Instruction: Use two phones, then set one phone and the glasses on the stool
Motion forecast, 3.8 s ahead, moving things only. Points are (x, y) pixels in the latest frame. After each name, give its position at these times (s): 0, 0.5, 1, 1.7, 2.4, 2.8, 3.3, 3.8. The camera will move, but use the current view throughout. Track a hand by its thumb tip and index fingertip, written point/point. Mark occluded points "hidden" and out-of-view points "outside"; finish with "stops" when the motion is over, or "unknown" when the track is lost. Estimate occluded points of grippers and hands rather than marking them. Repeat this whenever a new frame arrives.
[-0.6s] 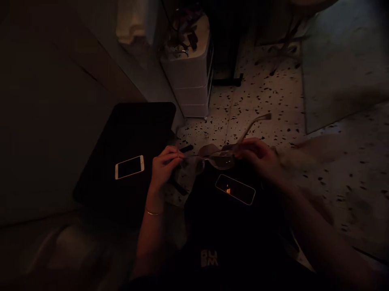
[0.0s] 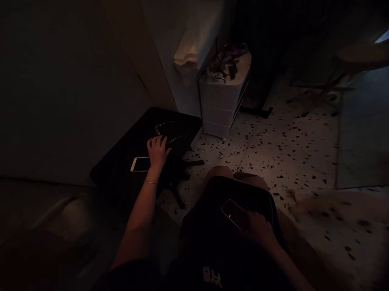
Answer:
black smartphone: (237, 216) (241, 198) (258, 201) (266, 206) (267, 210) stops
left hand: (171, 148)/(169, 141) (248, 234)/(236, 200) (257, 237)/(244, 196) (264, 245)/(254, 199) (264, 250)/(255, 200) stops
right hand: (243, 227)/(246, 214) (243, 198)/(247, 193) (272, 219)/(261, 195) (275, 222)/(267, 198) (269, 230)/(261, 201) (266, 224)/(262, 200) (271, 218)/(265, 201) (265, 222)/(262, 201)

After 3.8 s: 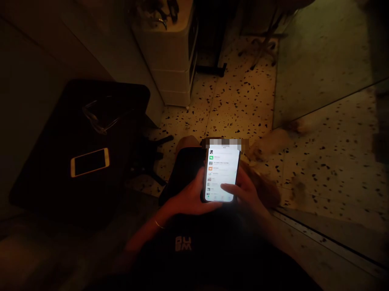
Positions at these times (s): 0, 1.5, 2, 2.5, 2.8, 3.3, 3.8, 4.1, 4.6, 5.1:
left hand: (221, 206)/(212, 166) (220, 198)/(214, 166) (217, 194)/(211, 166) (214, 191)/(211, 164) (205, 176)/(212, 164) (213, 188)/(211, 166) (212, 190)/(212, 165) (205, 178)/(212, 166) (214, 190)/(211, 165) (210, 187)/(211, 165)
right hand: (220, 183)/(218, 163) (225, 182)/(217, 163) (220, 188)/(217, 163) (217, 191)/(217, 164) (216, 193)/(217, 164) (217, 193)/(216, 166) (219, 196)/(216, 165) (215, 194)/(216, 166) (219, 194)/(217, 166) (220, 195)/(216, 164)

